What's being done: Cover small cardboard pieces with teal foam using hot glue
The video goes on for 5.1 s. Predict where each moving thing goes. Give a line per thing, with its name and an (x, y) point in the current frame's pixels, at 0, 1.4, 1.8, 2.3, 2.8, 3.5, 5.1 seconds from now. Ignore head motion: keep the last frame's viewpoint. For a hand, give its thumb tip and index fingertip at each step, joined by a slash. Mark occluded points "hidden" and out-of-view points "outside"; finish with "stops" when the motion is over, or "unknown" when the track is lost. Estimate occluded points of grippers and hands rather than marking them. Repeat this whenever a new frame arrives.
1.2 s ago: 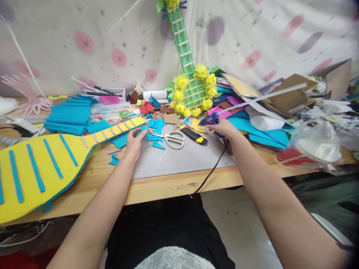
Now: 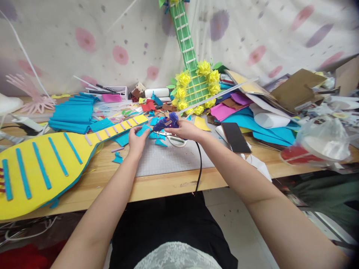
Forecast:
blue hot glue gun: (167, 122) (167, 121) (175, 116) (191, 113) (206, 114) (211, 123) (210, 123)
right hand: (165, 130)/(168, 128) (165, 128)/(167, 125) (171, 122)/(175, 130) (184, 115)/(185, 123) (200, 118)/(204, 120) (207, 131)/(217, 127) (151, 128)/(156, 126)

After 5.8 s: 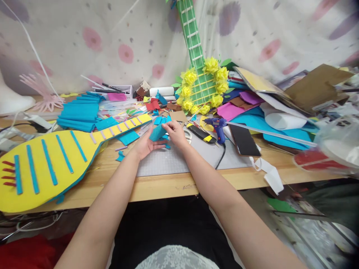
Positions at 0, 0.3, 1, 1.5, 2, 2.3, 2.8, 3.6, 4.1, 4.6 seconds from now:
white-handled scissors: (187, 135) (187, 135) (187, 135) (187, 135) (187, 135) (187, 135) (187, 135) (178, 134) (176, 130) (174, 133)
small teal foam-covered cardboard piece: (158, 133) (161, 134) (160, 134) (161, 131) (159, 127) (156, 127) (154, 127) (149, 131) (151, 131) (151, 132)
left hand: (153, 124)/(162, 126) (160, 130)/(163, 135) (158, 131)/(155, 135) (156, 133)/(156, 135) (155, 131)/(155, 133) (155, 130)/(153, 130) (153, 132)/(145, 124) (155, 131)/(149, 129) (156, 134)/(150, 129) (158, 134)/(153, 130)
right hand: (163, 124)/(165, 130) (163, 123)/(164, 129) (164, 126)/(164, 125) (169, 119)/(167, 122) (166, 121)/(167, 121) (161, 130)/(165, 121) (163, 129)/(161, 127) (187, 140)/(186, 137) (174, 142)/(178, 130) (174, 145)/(178, 134)

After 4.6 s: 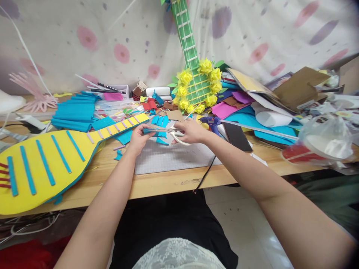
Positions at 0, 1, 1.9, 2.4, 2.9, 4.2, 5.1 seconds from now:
white-handled scissors: (171, 132) (172, 131) (169, 130) (172, 120) (162, 116) (161, 130) (162, 130)
small teal foam-covered cardboard piece: (149, 131) (150, 131) (151, 131) (149, 130) (154, 132) (142, 127) (143, 127)
left hand: (156, 133)/(151, 129) (156, 134)/(150, 129) (158, 134)/(153, 130) (155, 130)/(148, 129) (159, 138)/(155, 127) (152, 130)/(138, 123) (153, 129)/(139, 124)
right hand: (172, 143)/(175, 133) (173, 138)/(179, 132) (168, 139)/(175, 131) (164, 126)/(171, 127) (158, 129)/(161, 124) (159, 139)/(168, 133) (160, 136)/(170, 133)

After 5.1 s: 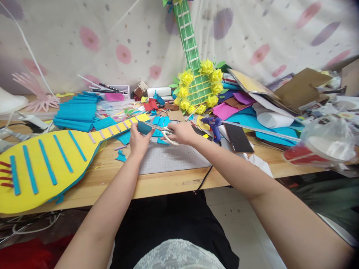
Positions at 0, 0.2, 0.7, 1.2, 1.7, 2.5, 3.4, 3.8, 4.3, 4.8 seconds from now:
white-handled scissors: (163, 131) (164, 131) (162, 131) (162, 131) (165, 127) (176, 136) stops
small teal foam-covered cardboard piece: (144, 128) (145, 129) (148, 129) (148, 129) (147, 129) (158, 134) (155, 131) (155, 131) (151, 129) (151, 130)
left hand: (154, 130)/(140, 124) (154, 130)/(141, 124) (156, 132)/(145, 125) (157, 132)/(145, 125) (157, 132)/(145, 124) (159, 141)/(162, 126) (158, 133)/(155, 129) (156, 132)/(155, 129) stops
right hand: (161, 137)/(171, 133) (161, 137)/(171, 132) (160, 136)/(169, 133) (160, 136)/(169, 132) (163, 131)/(172, 131) (164, 129)/(164, 127) (161, 128)/(164, 128) (161, 126)/(164, 127) (155, 126)/(161, 126) (153, 126)/(160, 128)

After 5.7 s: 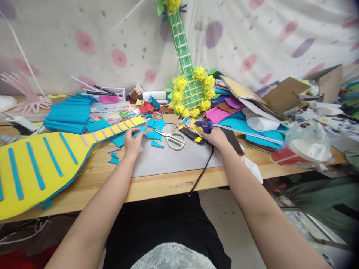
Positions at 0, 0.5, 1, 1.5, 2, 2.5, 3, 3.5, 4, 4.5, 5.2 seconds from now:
blue hot glue gun: (205, 126) (210, 119) (196, 118) (165, 122) (164, 122) (165, 120) (166, 120) (165, 120) (164, 121) (162, 122) (167, 119)
right hand: (202, 133)/(210, 131) (204, 126)/(207, 128) (192, 122)/(192, 127) (162, 128)/(167, 132) (162, 128)/(167, 132) (163, 126)/(168, 129) (164, 125)/(169, 129) (163, 126)/(169, 128) (162, 127)/(168, 130) (160, 129)/(167, 132) (165, 124)/(169, 129)

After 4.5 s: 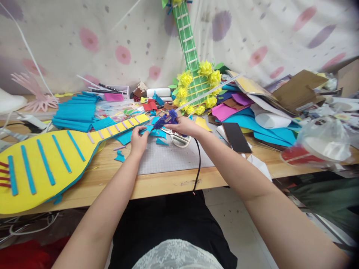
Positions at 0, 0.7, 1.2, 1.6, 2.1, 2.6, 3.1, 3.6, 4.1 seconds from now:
blue hot glue gun: (167, 120) (172, 116) (213, 119) (211, 123) stops
left hand: (147, 131)/(147, 128) (143, 130)/(145, 129) (143, 134)/(146, 127) (151, 131)/(150, 129) (154, 131)/(154, 129) (155, 131)/(155, 130) (153, 131)/(153, 129) stops
right hand: (164, 127)/(171, 129) (170, 122)/(174, 127) (208, 124)/(211, 124) (209, 132)/(218, 127) (163, 132)/(162, 124) (159, 128)/(158, 126) (154, 127)/(149, 124) (156, 127)/(150, 120) (159, 129)/(157, 124)

